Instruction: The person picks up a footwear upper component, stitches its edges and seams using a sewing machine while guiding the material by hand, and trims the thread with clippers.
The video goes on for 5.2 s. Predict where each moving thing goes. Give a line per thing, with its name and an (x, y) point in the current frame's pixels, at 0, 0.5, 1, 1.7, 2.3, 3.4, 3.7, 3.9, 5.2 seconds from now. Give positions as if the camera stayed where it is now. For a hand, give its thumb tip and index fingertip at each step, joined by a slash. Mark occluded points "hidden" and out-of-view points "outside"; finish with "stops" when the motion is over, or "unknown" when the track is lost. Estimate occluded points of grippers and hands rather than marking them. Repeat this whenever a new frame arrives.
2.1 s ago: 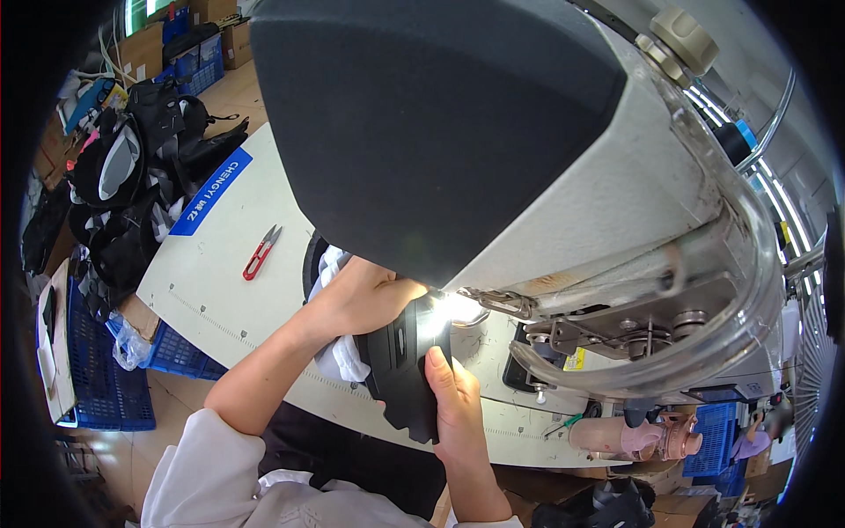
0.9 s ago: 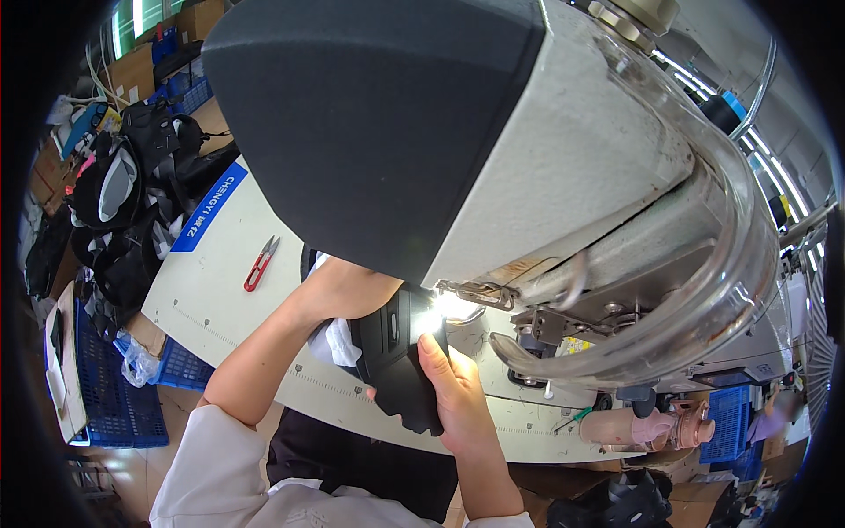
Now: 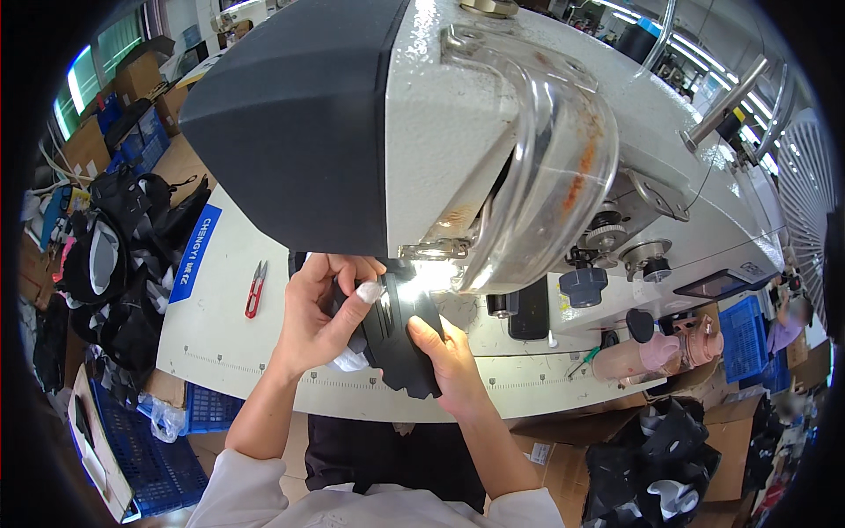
black footwear upper: (389, 323) (383, 325) (299, 351) (321, 362) (365, 339) (360, 314) (355, 319) (354, 329) (352, 333)
left hand: (370, 289)/(348, 293) (381, 334)/(385, 312) (205, 282)/(203, 242) (270, 322)/(283, 328) (348, 286)/(358, 265) (323, 215)/(330, 195) (394, 313)/(383, 306) (394, 302)/(381, 294) (414, 281)/(385, 310)
right hand: (414, 317)/(394, 320) (437, 310)/(395, 319) (308, 406)/(329, 386) (359, 386)/(361, 375) (423, 329)/(431, 329) (419, 311)/(424, 314) (412, 313)/(417, 319) (402, 315)/(410, 323) (419, 312)/(425, 316)

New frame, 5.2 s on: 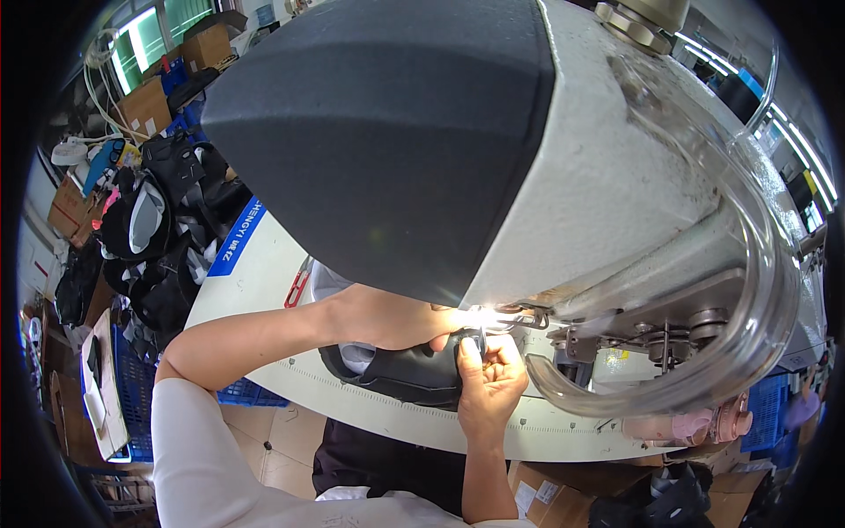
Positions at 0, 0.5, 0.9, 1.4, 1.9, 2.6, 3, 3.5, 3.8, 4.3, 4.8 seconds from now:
black footwear upper: (393, 354) (401, 347) (404, 340) (407, 341) (425, 375) (428, 366) (424, 362) (424, 352) (423, 351) (424, 347) (438, 356)
left hand: (471, 315)/(433, 338) (468, 308)/(437, 320) (452, 299)/(436, 300) (428, 286)/(425, 268) (459, 345)/(416, 337) (455, 312)/(453, 316) (452, 305)/(440, 315) (447, 288)/(451, 301) (446, 280)/(450, 293) (444, 267)/(449, 279) (420, 303)/(426, 307)
right hand: (467, 344)/(472, 349) (461, 341)/(467, 343) (457, 333)/(465, 340) (451, 368)/(462, 376) (445, 380)/(480, 394) (459, 380)/(487, 352) (463, 370)/(490, 340) (462, 355)/(492, 326) (468, 350)/(491, 320) (462, 346)/(489, 323) (485, 348)/(508, 316)

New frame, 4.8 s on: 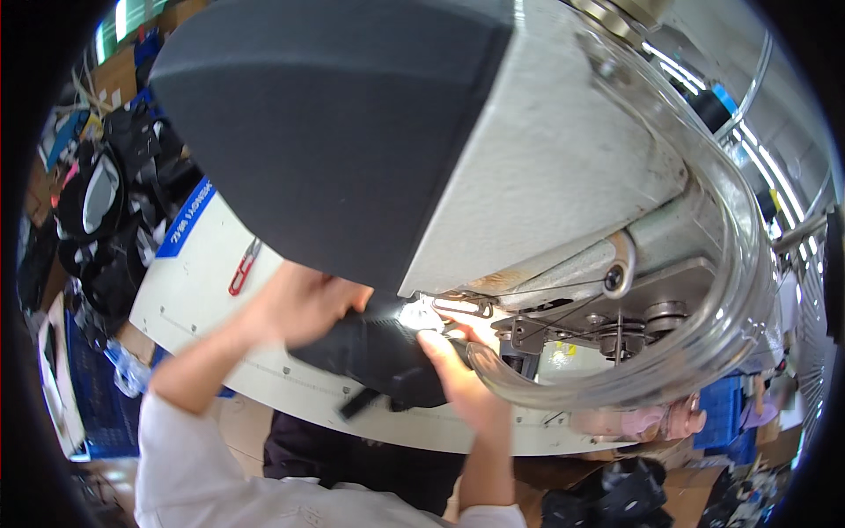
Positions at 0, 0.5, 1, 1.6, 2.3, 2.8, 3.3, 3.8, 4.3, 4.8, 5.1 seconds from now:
black footwear upper: (380, 346) (397, 337) (404, 352) (387, 350) (379, 323) (381, 331) (380, 332) (372, 331) (387, 332) (364, 321) (371, 323)
left hand: (363, 291)/(369, 295) (405, 383)/(420, 356) (378, 366)/(393, 347) (365, 339)/(382, 319) (382, 367)/(427, 344) (349, 368)/(407, 344) (363, 342)/(402, 334) (366, 332)/(393, 319) (380, 360)/(415, 323) (393, 371)/(422, 325) (384, 364)/(421, 321)
right hand: (428, 339)/(452, 307) (456, 342)/(470, 301) (439, 349)/(450, 330) (435, 331)/(446, 317) (492, 284)/(488, 275) (477, 296)/(476, 289) (457, 308)/(460, 305) (463, 304)/(476, 300) (452, 305)/(463, 299) (448, 308)/(453, 307) (442, 310)/(445, 311)

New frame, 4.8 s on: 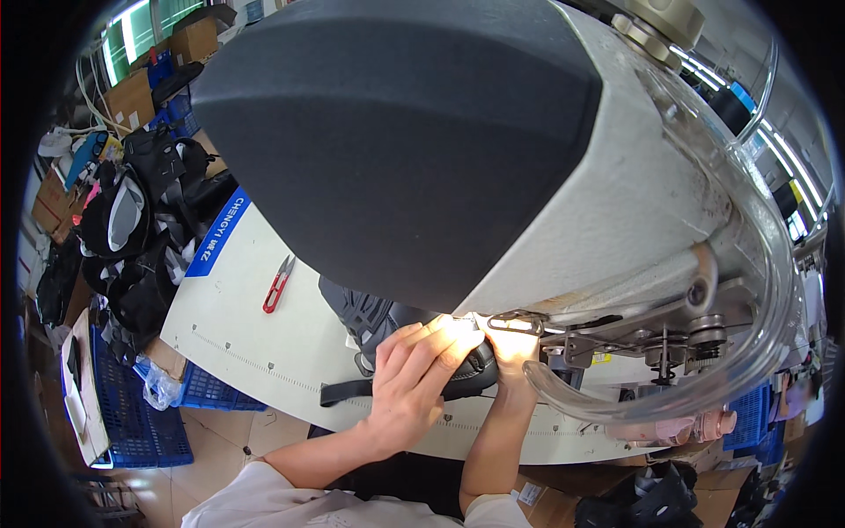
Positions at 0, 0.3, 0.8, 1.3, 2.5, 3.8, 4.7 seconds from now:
black footwear upper: (403, 337) (410, 338) (419, 340) (416, 326) (419, 333) (416, 326) (416, 335)
left hand: (434, 384)/(463, 339) (425, 378)/(462, 336) (408, 340)/(440, 320) (412, 306)/(426, 291) (412, 319)/(425, 304) (405, 312)/(418, 292) (422, 328)/(423, 308)
right hand: (485, 320)/(490, 319) (480, 322)/(482, 323) (476, 320)/(484, 320) (476, 316)/(486, 319) (477, 333)/(479, 332) (470, 336)/(484, 325) (452, 348)/(467, 320)

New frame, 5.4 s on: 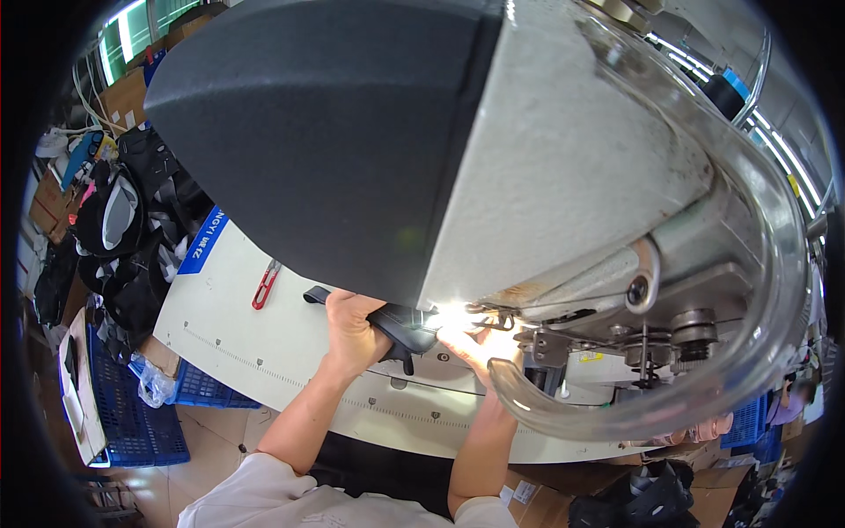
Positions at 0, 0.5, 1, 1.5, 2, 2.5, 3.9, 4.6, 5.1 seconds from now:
black footwear upper: (403, 327) (409, 325) (410, 323) (409, 318) (301, 308) (355, 437) (380, 387) (386, 377) (392, 370)
left hand: (401, 308)/(408, 295) (403, 307)/(420, 294) (400, 299)/(408, 285) (400, 302)/(412, 283) (263, 273)/(267, 218) (343, 362)/(353, 308) (396, 248)/(409, 239) (394, 233)/(405, 222) (380, 247)/(390, 234)
right hand: (448, 338)/(457, 320) (452, 331)/(459, 323) (454, 325)/(460, 321) (452, 318)/(458, 313) (351, 353)/(349, 344) (363, 405)/(380, 395) (428, 355)/(438, 347) (438, 347)/(444, 341) (440, 347)/(446, 344)

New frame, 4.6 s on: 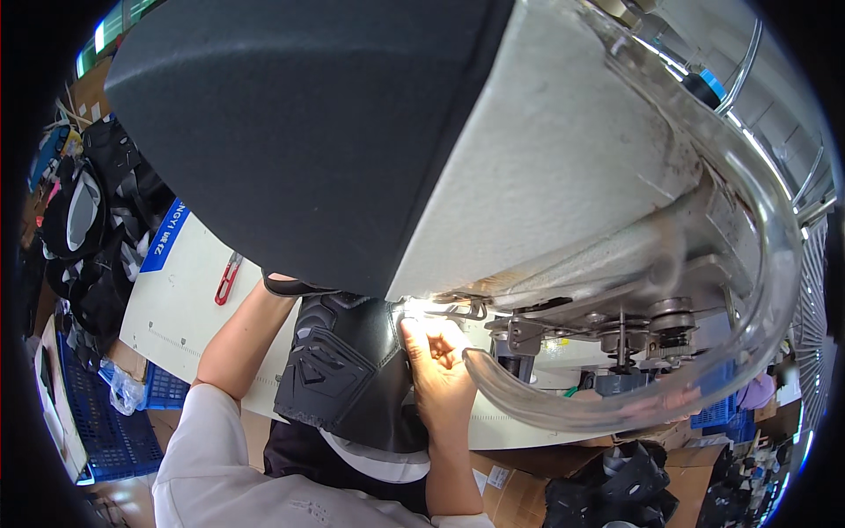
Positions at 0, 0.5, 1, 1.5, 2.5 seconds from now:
black footwear upper: (354, 370) (359, 362) (441, 433) (449, 439) (406, 433)
red thread clippers: hidden hidden (250, 293) (313, 362) (291, 433)
left hand: (356, 222)/(368, 210) (343, 237)/(353, 223) (233, 312)/(244, 288) (316, 368)/(335, 355) (271, 441)/(290, 425)
right hand: (404, 337)/(410, 330) (406, 336)/(413, 334) (405, 454)/(423, 417) (418, 449)/(439, 414) (360, 463)/(359, 464)

